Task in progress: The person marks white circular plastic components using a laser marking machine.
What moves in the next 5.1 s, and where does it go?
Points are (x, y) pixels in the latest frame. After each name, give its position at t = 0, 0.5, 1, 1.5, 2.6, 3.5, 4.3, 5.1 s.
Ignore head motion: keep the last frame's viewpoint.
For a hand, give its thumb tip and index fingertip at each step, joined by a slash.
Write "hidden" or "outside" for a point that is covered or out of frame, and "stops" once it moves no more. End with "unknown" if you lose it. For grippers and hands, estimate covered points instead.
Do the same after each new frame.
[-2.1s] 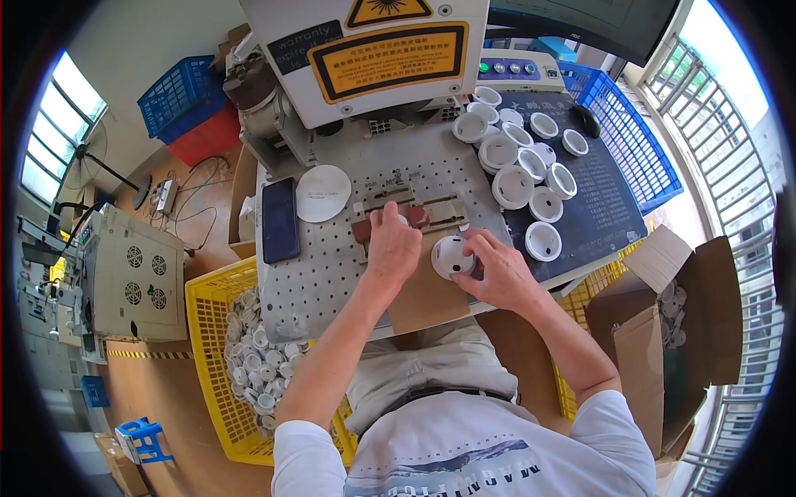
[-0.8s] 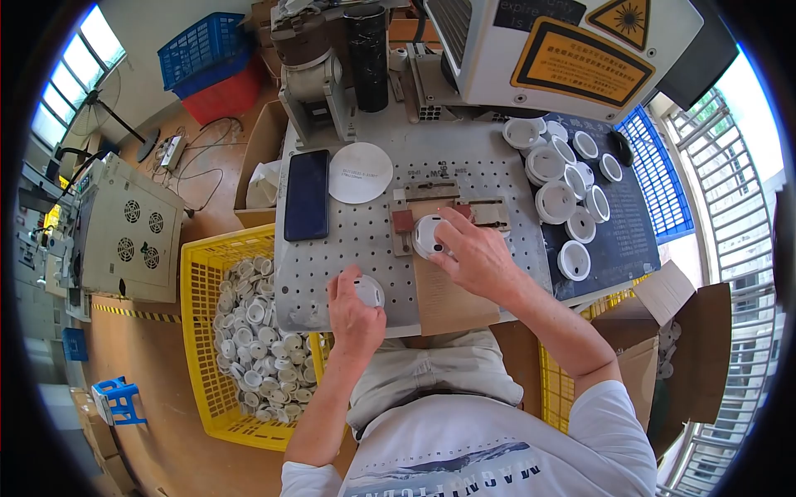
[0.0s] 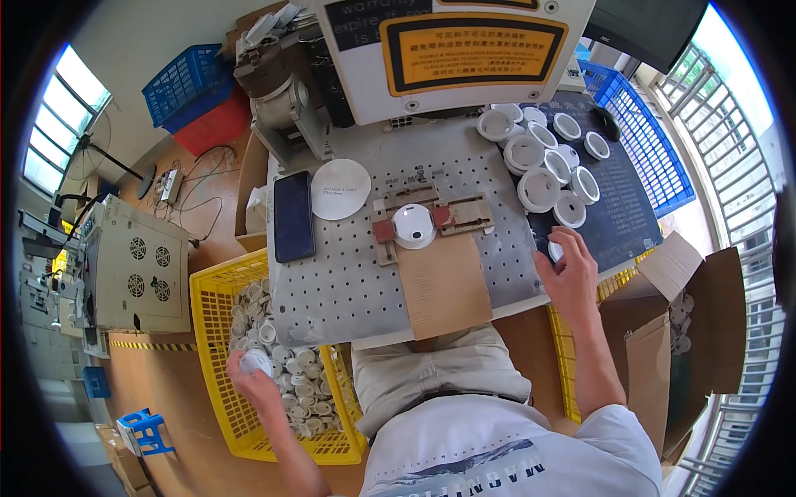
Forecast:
white round plastic lid: (413, 225) (413, 225) (351, 298) (337, 300) (330, 315) hidden hidden hidden
white round plastic lid: (557, 247) (545, 239) (465, 268) (419, 254) (414, 227) (414, 227) (316, 311) (313, 309)
white round plastic lid: (539, 189) (539, 189) (539, 189) (539, 189) (539, 189) (560, 180) (444, 275) (413, 236)
left hand: (256, 372)/(246, 351) (394, 248)/(390, 244) (361, 312)/(361, 306) (343, 312)/(340, 308) (325, 327)/(322, 314) (347, 275)/(344, 271) (317, 321)/(309, 298) (316, 320)/(312, 307)
right hand: (536, 256)/(549, 241) (552, 257)/(554, 260) (485, 269)/(488, 240) (422, 277)/(425, 249) (446, 235)/(455, 212) (561, 206)/(564, 198) (449, 306)/(449, 269) (413, 258)/(418, 230)

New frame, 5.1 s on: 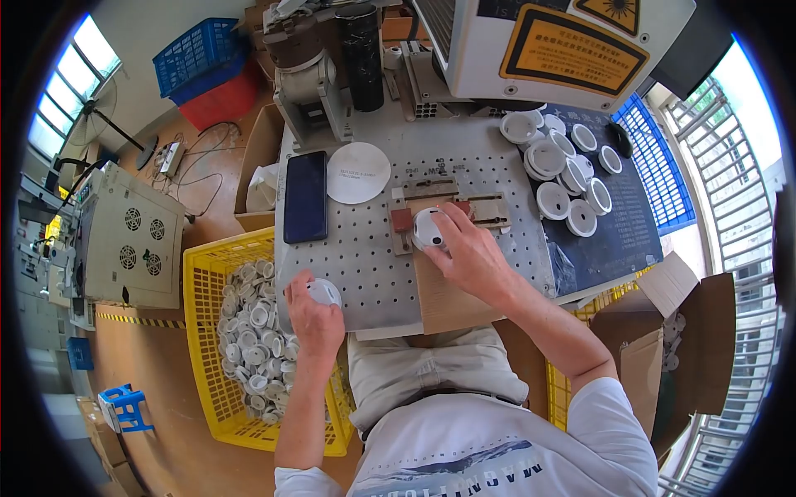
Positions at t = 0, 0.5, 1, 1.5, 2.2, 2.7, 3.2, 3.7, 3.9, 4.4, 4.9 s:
white round plastic lid: (430, 229) (430, 215) (430, 217) (439, 206) (328, 293) (329, 293) (329, 293) (240, 356) hidden hidden hidden
white round plastic lid: (552, 200) (552, 200) (555, 200) (512, 258) (439, 247) (430, 231) (428, 215) (431, 218) (431, 218) (443, 214) (327, 298)
white round plastic lid: (581, 217) (581, 217) (581, 217) (581, 217) (581, 217) (581, 217) (581, 217) (581, 217) (585, 216) (538, 255) (466, 259)
left hand: (322, 306)/(320, 293) (318, 308)/(313, 286) (239, 358)/(224, 338) (442, 226)/(437, 223) (332, 305)/(330, 298) (334, 307)/(332, 301) (333, 306)/(331, 301) (235, 361)/(224, 343) (249, 340)/(238, 319) (450, 242)/(443, 240) (330, 311)/(328, 306)
right hand: (431, 250)/(440, 222) (438, 239)/(444, 213) (550, 222)/(552, 209) (540, 246)/(533, 245) (446, 273)/(444, 243) (435, 252)/(431, 222) (435, 239)/(434, 213) (551, 237)/(559, 221) (584, 236)/(590, 226) (564, 252)/(557, 257) (470, 280)/(482, 251)

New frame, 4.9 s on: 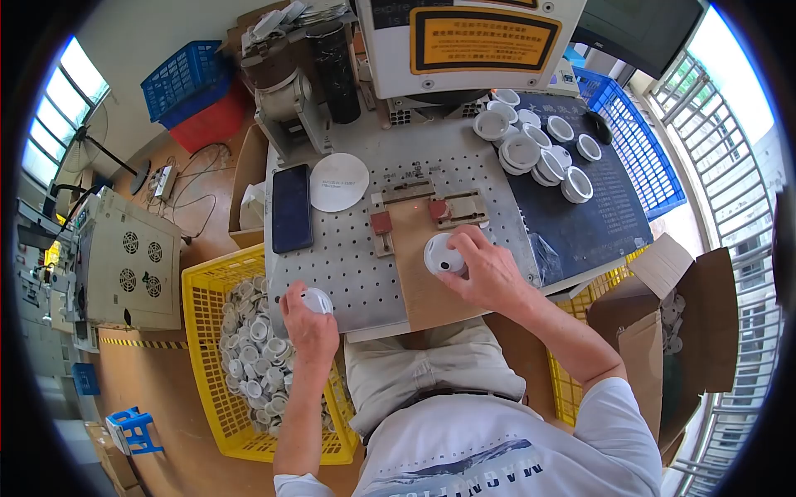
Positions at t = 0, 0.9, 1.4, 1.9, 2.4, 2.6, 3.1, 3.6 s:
white round plastic lid: (316, 302) (317, 301) (252, 355) hidden hidden hidden hidden hidden
white round plastic lid: (444, 255) (405, 216) (413, 218) (413, 218) (430, 235) (407, 279) (327, 291) (327, 289)
white round plastic lid: (577, 184) (577, 184) (577, 184) (576, 186) (494, 252) (478, 257) (422, 247) (411, 218)
left hand: (320, 315)/(317, 310) (323, 313)/(320, 309) (251, 365)/(239, 344) (314, 298)/(311, 279) (431, 252)/(426, 250) (404, 296)/(401, 289) (330, 306)/(328, 300) (332, 304)/(329, 299)
right hand: (449, 274)/(459, 245) (409, 240)/(419, 220) (503, 217)/(511, 205) (581, 196)/(583, 192) (526, 251)/(533, 228) (489, 275)/(489, 244) (428, 268)/(424, 234) (408, 242)/(417, 214)

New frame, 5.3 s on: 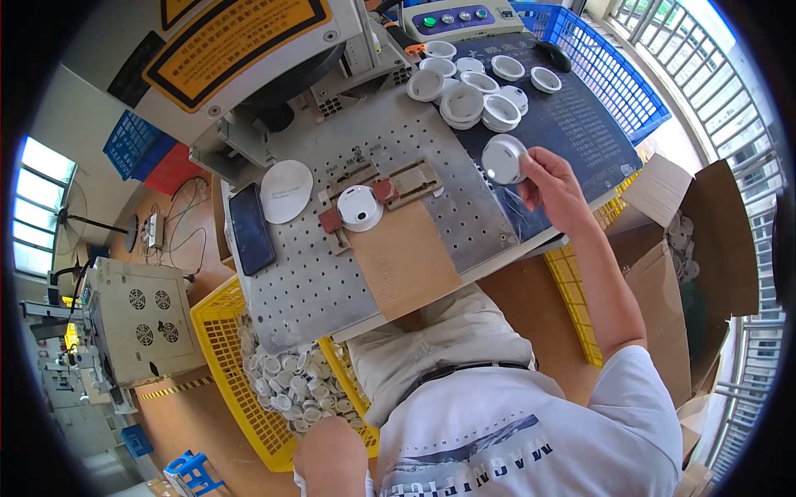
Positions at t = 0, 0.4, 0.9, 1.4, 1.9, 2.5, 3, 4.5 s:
white round plastic lid: (359, 207) (359, 207) (359, 207) (360, 203) (258, 360) hidden hidden hidden
white round plastic lid: hidden hidden (464, 199) (460, 207) (389, 240) (372, 216) (367, 206) (381, 258)
white round plastic lid: (501, 111) (501, 111) (501, 111) (501, 111) (501, 111) (501, 111) (501, 111) (453, 209)

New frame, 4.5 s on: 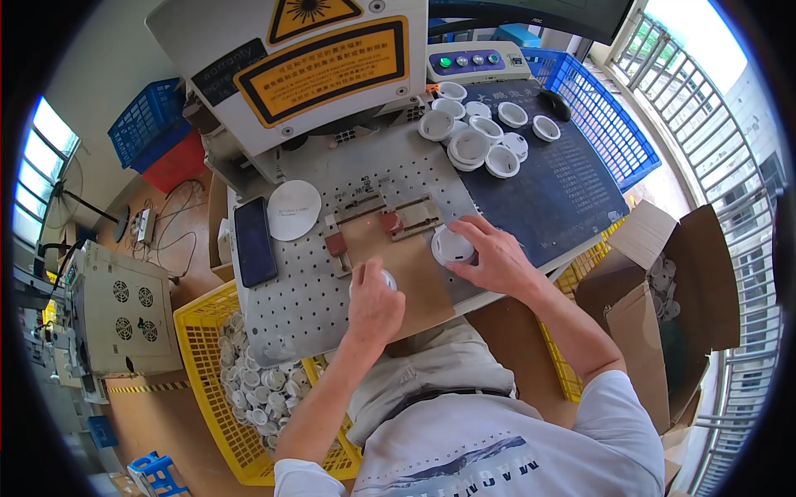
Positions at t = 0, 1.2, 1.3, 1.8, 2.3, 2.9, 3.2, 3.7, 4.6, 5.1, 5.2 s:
white round plastic lid: (378, 285) (312, 318) (312, 318) (312, 319) (312, 319) (313, 318) (312, 320) (234, 373) hidden hidden hidden
white round plastic lid: (453, 245) (370, 270) (368, 273) (367, 263) (361, 247) (362, 235) (364, 236) (364, 236) (387, 272) (314, 314) (314, 315)
white round plastic lid: (469, 147) (469, 147) (469, 147) (469, 147) (469, 147) (469, 147) (469, 147) (468, 150) (447, 240) (396, 278) (384, 272)
left hand: (387, 294)/(382, 292) (317, 332)/(311, 317) (316, 333)/(309, 318) (317, 333)/(311, 315) (316, 333)/(309, 314) (323, 330)/(317, 324) (315, 331)/(310, 313) (234, 381)/(222, 361) (391, 287)/(388, 284) (322, 326)/(316, 313) (323, 327)/(315, 312)
right hand: (456, 268)/(456, 228) (366, 284)/(377, 250) (363, 291)/(368, 251) (374, 277)/(365, 243) (369, 264)/(364, 243) (369, 254)/(377, 213) (397, 231)/(407, 202) (473, 170)/(474, 161) (452, 265)/(447, 221) (408, 298)/(392, 263) (398, 295)/(384, 262)

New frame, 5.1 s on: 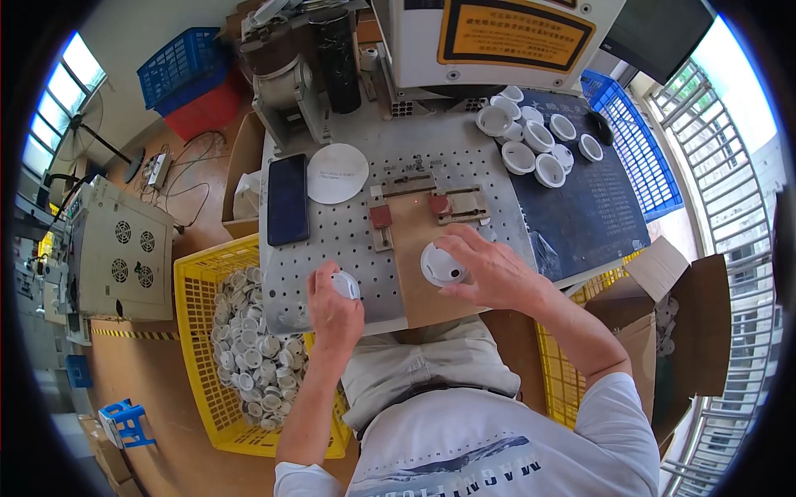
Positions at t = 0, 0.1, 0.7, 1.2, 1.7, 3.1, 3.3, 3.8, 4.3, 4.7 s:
white round plastic lid: (343, 286) (343, 286) (344, 286) (288, 326) hidden hidden hidden hidden hidden hidden
white round plastic lid: (443, 262) (431, 254) (410, 220) (412, 213) (412, 213) (337, 289) (337, 290) (254, 337) hidden hidden
white round plastic lid: (494, 121) (494, 121) (494, 121) (494, 121) (495, 138) (408, 222) (407, 212) (412, 213) (412, 213) (417, 202)
white round plastic lid: (517, 157) (517, 157) (517, 157) (517, 157) (517, 157) (517, 157) (517, 157) (517, 157) (527, 168) (513, 241)
left hand: (349, 300)/(346, 285) (349, 300)/(346, 283) (349, 301)/(346, 284) (285, 339)/(278, 311) (273, 316)/(261, 284) (345, 302)/(342, 297) (344, 302)/(342, 296) (254, 344)/(242, 322) (312, 304)/(309, 270) (423, 223)/(420, 221)
right hand: (451, 284)/(443, 246) (442, 280)/(434, 244) (411, 241)/(414, 213) (456, 182)/(461, 162) (506, 152)/(505, 148) (415, 244)/(419, 216) (412, 238)/(416, 208) (495, 186)/(500, 166) (531, 180)/(532, 177) (538, 231)/(536, 224)

